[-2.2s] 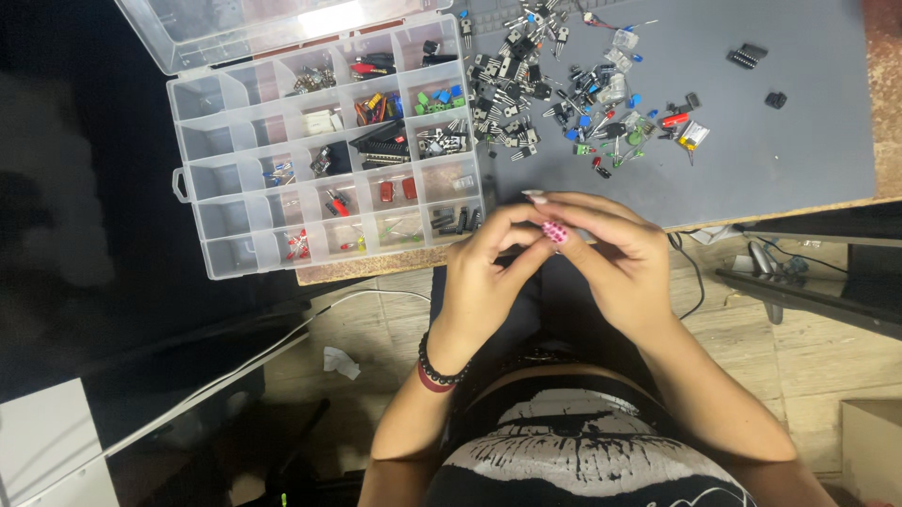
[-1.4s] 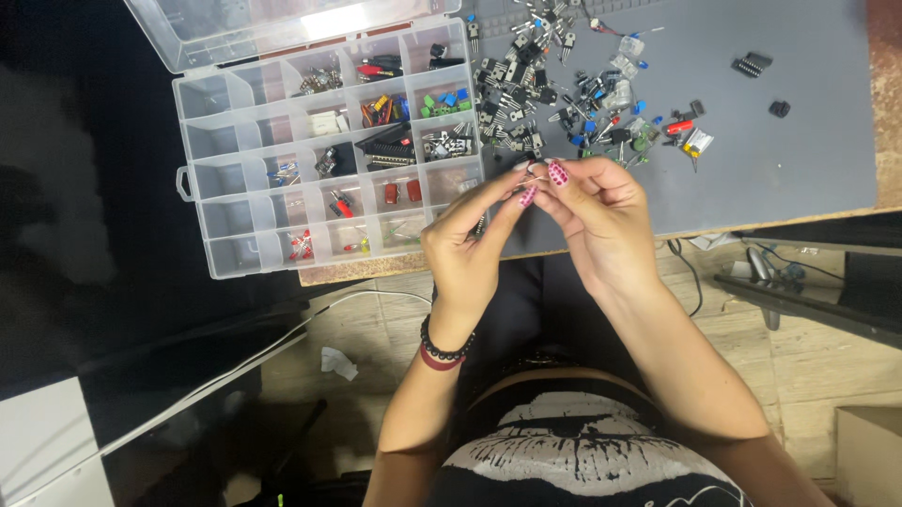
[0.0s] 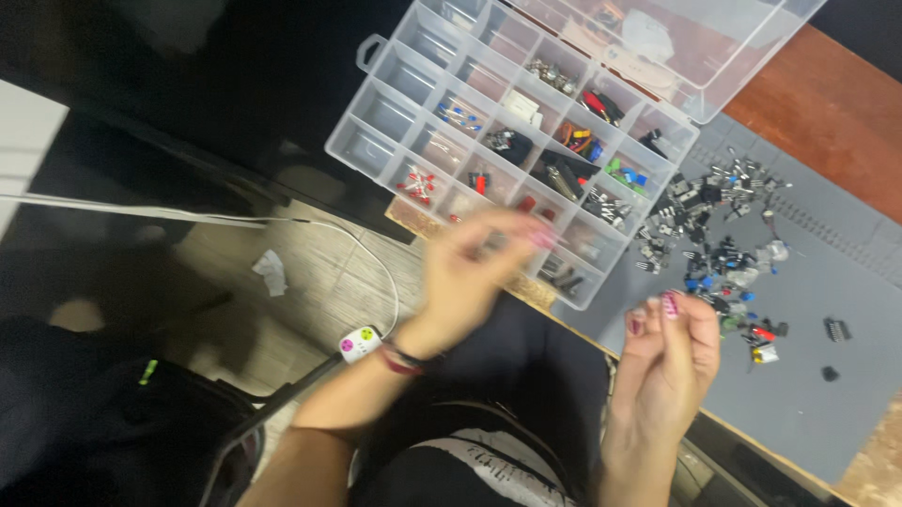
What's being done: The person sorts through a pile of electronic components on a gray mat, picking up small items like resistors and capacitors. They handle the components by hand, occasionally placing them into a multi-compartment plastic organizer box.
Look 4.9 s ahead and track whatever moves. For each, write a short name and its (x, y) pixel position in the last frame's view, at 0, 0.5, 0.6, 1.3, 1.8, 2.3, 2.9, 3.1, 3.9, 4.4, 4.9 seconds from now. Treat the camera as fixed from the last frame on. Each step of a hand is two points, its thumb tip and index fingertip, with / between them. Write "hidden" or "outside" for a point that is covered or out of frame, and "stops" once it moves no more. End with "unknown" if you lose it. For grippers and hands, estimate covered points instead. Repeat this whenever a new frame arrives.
red LED: (550, 241) (411, 174) (420, 179) hidden hidden hidden hidden hidden hidden hidden hidden
green terminal block: hidden (686, 297) (686, 297) (686, 297) (687, 300) (722, 306) (668, 302) (665, 300) (646, 320) (649, 324) (642, 337)
left hand: (538, 239)/(543, 233) (396, 182)/(405, 175) (408, 178)/(413, 184) (586, 234)/(595, 226) (690, 321)/(701, 320) (679, 313)/(692, 306) (708, 317)/(736, 302) (703, 315)/(726, 299) (662, 315)/(672, 310) (667, 320)/(682, 321) (661, 340)/(676, 331)
right hand: (665, 305)/(681, 306) (708, 328)/(715, 328) (712, 330)/(722, 333) (767, 340)/(775, 345) (698, 307)/(724, 298) (738, 311)/(751, 307) (687, 314)/(695, 311) (700, 318)/(693, 311) (682, 331)/(703, 318) (688, 335)/(699, 322) (683, 348)/(685, 336)

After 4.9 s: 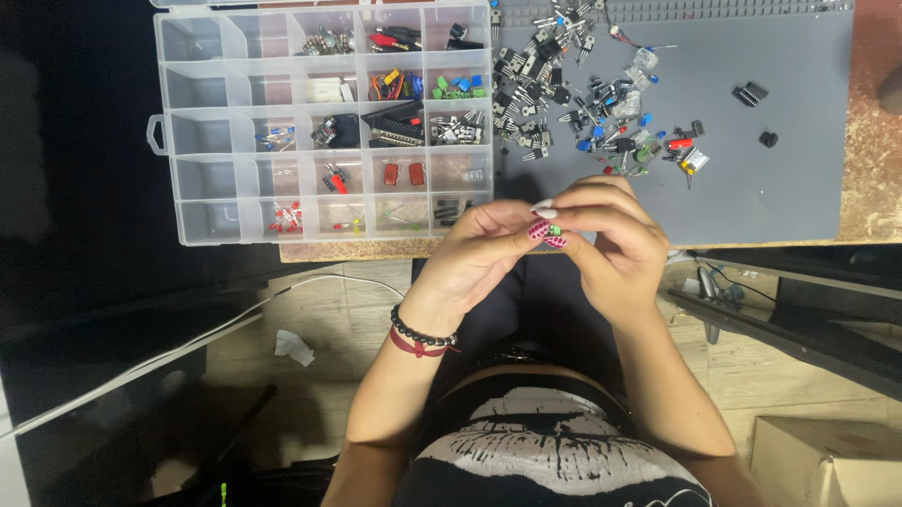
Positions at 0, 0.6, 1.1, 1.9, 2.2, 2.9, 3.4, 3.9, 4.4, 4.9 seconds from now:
green terminal block: (554, 230) (594, 190) (563, 193) (545, 210) (547, 208) (557, 217) (554, 215) (500, 142) (452, 78) hidden
left hand: (545, 231)/(556, 213) (529, 208)/(540, 195) (547, 211)/(546, 175) (534, 208)/(537, 194) (548, 221)/(548, 203) (548, 221)/(550, 208) (544, 215)/(549, 205) (522, 156)/(517, 141) (466, 79)/(460, 66) (431, 88)/(432, 77)
right hand: (549, 232)/(549, 218) (584, 196)/(589, 183) (557, 193)/(594, 160) (546, 214)/(545, 187) (555, 215)/(541, 189) (545, 221)/(563, 211) (539, 217)/(558, 209) (603, 196)/(623, 186) (673, 166)/(680, 171) (767, 158)/(777, 165)

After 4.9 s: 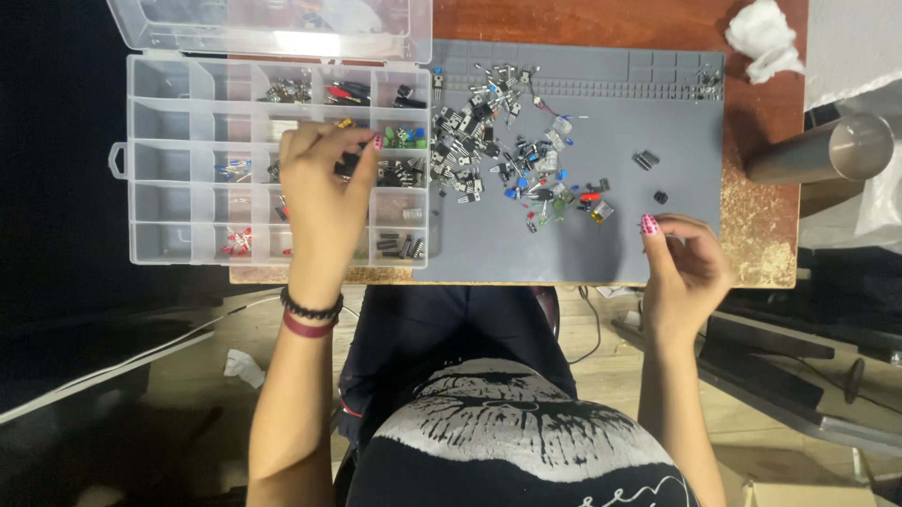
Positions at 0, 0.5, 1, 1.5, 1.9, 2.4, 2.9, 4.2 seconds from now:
black IC chip: (650, 156) (650, 156) (650, 156) (631, 164) (527, 148) (504, 156) (475, 199) (481, 203)
left hand: (368, 148)/(368, 139) (410, 166)/(413, 159) (427, 164)/(429, 160) (444, 178)/(448, 170) (463, 170)/(471, 145) (483, 171)/(490, 152) (471, 201)/(475, 184) (475, 202)/(483, 184)
right hand: (645, 221)/(653, 227) (602, 217)/(623, 209) (644, 168)/(665, 153) (624, 167)/(628, 168) (532, 155)/(531, 146) (518, 158)/(508, 135) (459, 211)/(463, 187) (463, 208)/(474, 191)

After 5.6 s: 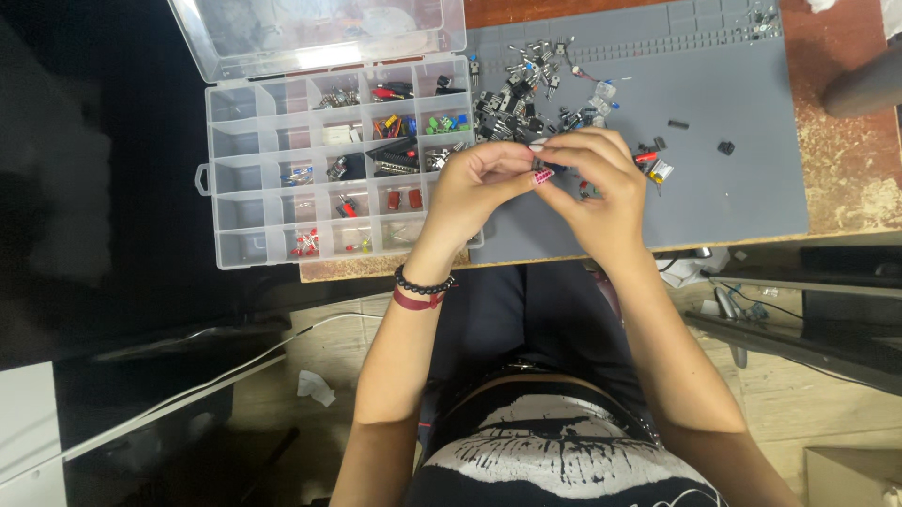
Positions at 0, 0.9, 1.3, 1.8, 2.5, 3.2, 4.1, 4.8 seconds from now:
black IC chip: (540, 165) (541, 182) (542, 167) (524, 155) (550, 170) (545, 175) (540, 179) (530, 178)
left hand: (541, 182)/(537, 155) (543, 175)/(546, 170) (535, 179)/(540, 165) (508, 157)/(522, 158) (547, 186)/(552, 153) (544, 193)/(551, 149) (544, 191)/(549, 158) (529, 190)/(538, 158)
right hand: (525, 172)/(537, 152) (520, 192)/(533, 159) (528, 179)/(541, 154) (562, 147)/(552, 150) (562, 161)/(541, 161) (552, 164)/(530, 167) (546, 167)/(530, 182) (533, 183)/(516, 178)

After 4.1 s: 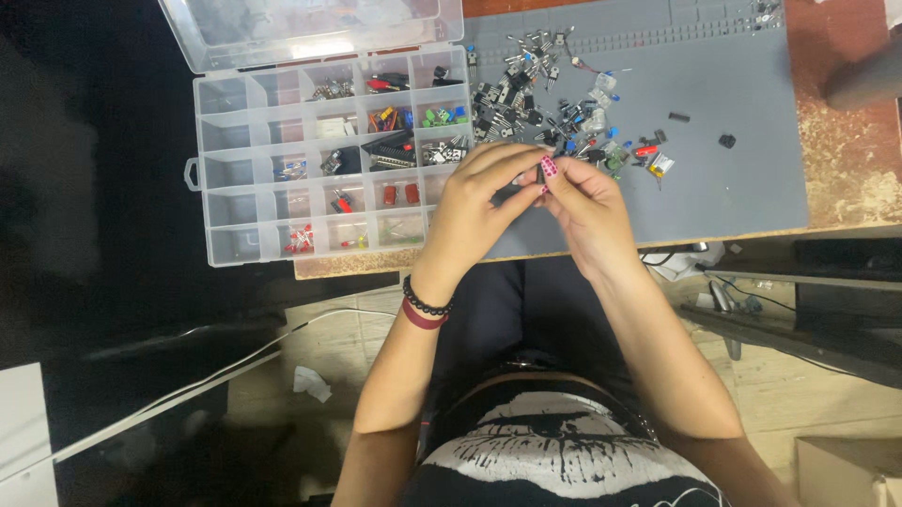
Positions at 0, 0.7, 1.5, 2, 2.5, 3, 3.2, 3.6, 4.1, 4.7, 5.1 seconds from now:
black IC chip: (540, 175) (530, 173) (527, 172) (525, 172) (531, 174) (525, 172) (530, 179) (533, 181) (533, 181) (523, 163) (533, 181)
left hand: (543, 186)/(549, 153) (529, 185)/(538, 153) (528, 185)/(536, 156) (527, 185)/(534, 155) (529, 185)/(535, 159) (529, 185)/(525, 157) (529, 182)/(527, 162) (532, 181)/(534, 167) (543, 191)/(540, 171) (524, 172)/(531, 159) (541, 195)/(544, 172)
right hand: (545, 162)/(529, 177) (532, 178)/(514, 173) (524, 182)/(527, 177) (523, 177)/(512, 173) (520, 182)/(533, 185) (529, 176)/(514, 173) (535, 168)/(521, 173) (543, 168)/(531, 188) (544, 166)/(531, 195) (537, 195)/(544, 148) (528, 190)/(534, 174)

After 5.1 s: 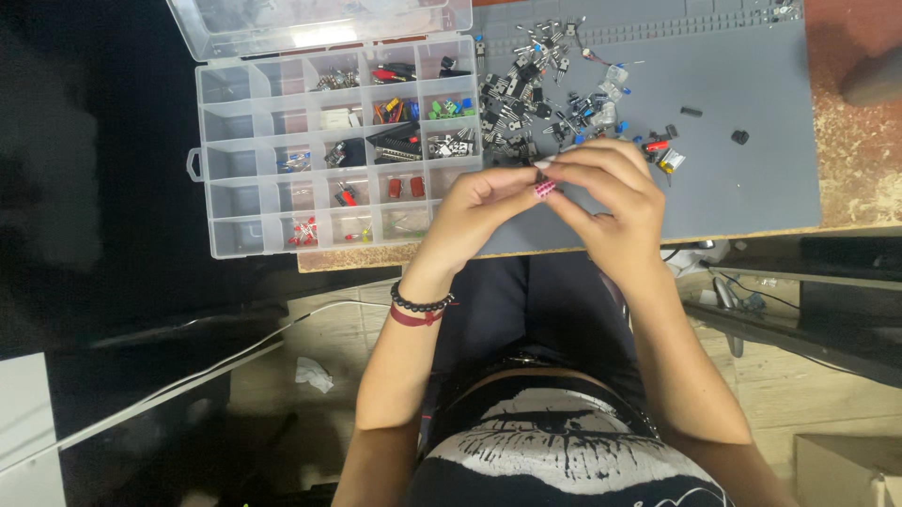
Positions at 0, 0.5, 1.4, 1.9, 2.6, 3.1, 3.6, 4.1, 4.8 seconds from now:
black IC chip: (541, 176) (552, 199) (569, 197) (551, 200) (542, 200) (532, 197) (504, 161) (551, 184) (528, 184)
left hand: (549, 190)/(552, 167) (562, 217)/(554, 190) (559, 205)/(568, 184) (559, 214)/(548, 196) (551, 214)/(555, 189) (542, 215)/(533, 180) (491, 177)/(493, 148) (549, 203)/(551, 152) (534, 194)/(528, 160)
right hand: (537, 185)/(544, 169) (541, 207)/(549, 190) (550, 202)/(568, 184) (534, 204)/(552, 192) (527, 213)/(544, 192) (516, 205)/(531, 186) (546, 170)/(544, 172) (564, 167)/(535, 176) (536, 172)/(515, 173)

